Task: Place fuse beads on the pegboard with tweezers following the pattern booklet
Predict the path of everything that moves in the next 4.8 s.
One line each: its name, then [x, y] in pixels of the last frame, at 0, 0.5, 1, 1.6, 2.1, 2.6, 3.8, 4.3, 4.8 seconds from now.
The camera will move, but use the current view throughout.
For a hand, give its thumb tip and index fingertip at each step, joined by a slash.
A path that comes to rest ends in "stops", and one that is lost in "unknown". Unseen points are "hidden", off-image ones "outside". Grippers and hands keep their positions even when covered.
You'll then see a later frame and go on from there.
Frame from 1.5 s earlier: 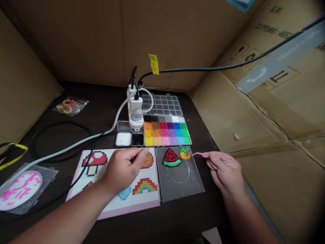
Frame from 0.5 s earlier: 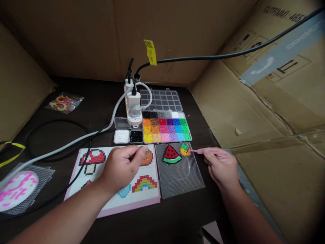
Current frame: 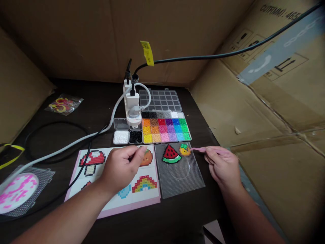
pink tweezers: [209, 150] [205, 130] [164, 118] [163, 120] [163, 120] [218, 118] [209, 150] stops
left hand: [144, 148]/[137, 167] [144, 148]/[133, 167] [144, 149]/[133, 166] [144, 148]/[132, 166] [144, 148]/[133, 166] [144, 149]/[129, 164] [144, 149]/[135, 167] stops
right hand: [206, 148]/[204, 149] [197, 129]/[196, 129] [156, 119]/[157, 121] [156, 121]/[157, 123] [156, 120]/[157, 122] [210, 115]/[209, 117] [203, 147]/[200, 149] stops

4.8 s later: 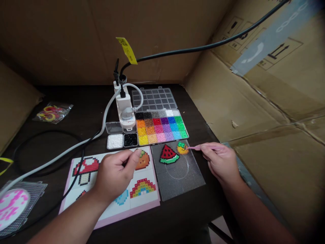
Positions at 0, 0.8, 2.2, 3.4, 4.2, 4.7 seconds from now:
pink tweezers: [206, 148] [207, 148] [157, 120] [210, 125] [207, 148] [208, 147]
right hand: [200, 145]/[197, 147] [201, 145]/[199, 146] [149, 122]/[151, 124] [201, 124]/[201, 125] [201, 146]/[200, 147] [202, 145]/[199, 148]

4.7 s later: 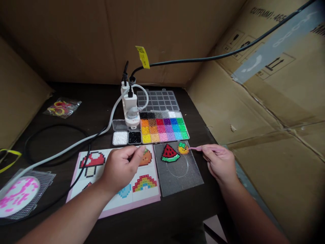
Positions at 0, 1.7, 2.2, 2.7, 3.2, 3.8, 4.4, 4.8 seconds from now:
pink tweezers: [207, 148] [210, 125] [163, 118] [161, 121] [162, 120] [207, 124] [201, 135] [201, 135]
right hand: [202, 146]/[199, 149] [204, 123]/[202, 121] [154, 120]/[156, 121] [154, 121]/[155, 122] [154, 120]/[155, 122] [200, 121]/[199, 123] [195, 133]/[194, 134] [195, 133]/[194, 134]

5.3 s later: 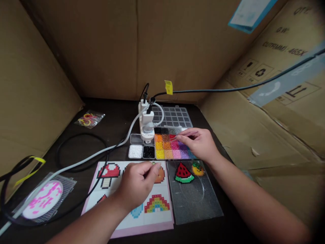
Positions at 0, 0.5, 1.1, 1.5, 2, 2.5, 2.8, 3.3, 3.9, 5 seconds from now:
pink tweezers: [184, 136] [181, 132] [174, 137] [174, 137] [173, 137] [174, 137] [173, 137] [173, 137] [184, 135] [183, 150]
right hand: [177, 136]/[178, 137] [175, 132]/[176, 133] [167, 136]/[168, 138] [167, 137]/[169, 139] [166, 137]/[168, 139] [167, 137]/[169, 139] [167, 137]/[168, 139] [166, 138]/[169, 140] [175, 137]/[176, 137] [177, 150]/[178, 151]

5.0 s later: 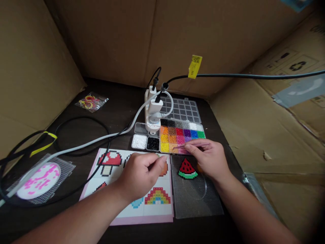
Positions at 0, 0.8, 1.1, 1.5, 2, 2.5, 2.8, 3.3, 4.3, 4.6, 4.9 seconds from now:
pink tweezers: [192, 145] [192, 145] [193, 145] [227, 150] [232, 183] [228, 183] [229, 183] [231, 182] [232, 172] [233, 173] [241, 171]
left hand: [165, 158]/[148, 172] [164, 159]/[149, 173] [165, 158]/[150, 173] [164, 158]/[150, 173] [164, 159]/[155, 176] stops
right hand: [185, 144]/[185, 146] [185, 144]/[185, 145] [186, 144]/[187, 144] [218, 149]/[217, 148] [225, 180]/[220, 180] [224, 180]/[220, 181] [225, 180]/[219, 180] [227, 178]/[222, 179] [227, 170]/[223, 170] [227, 170]/[224, 170] [237, 168]/[233, 166]

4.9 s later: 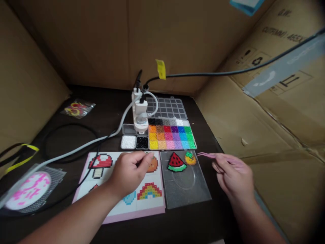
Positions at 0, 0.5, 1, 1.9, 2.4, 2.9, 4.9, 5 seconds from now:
pink tweezers: [219, 157] [173, 127] [167, 130] [167, 130] [167, 130] hidden [215, 144] [195, 133]
right hand: [216, 154]/[213, 154] [164, 127]/[166, 128] [161, 129]/[164, 130] stops

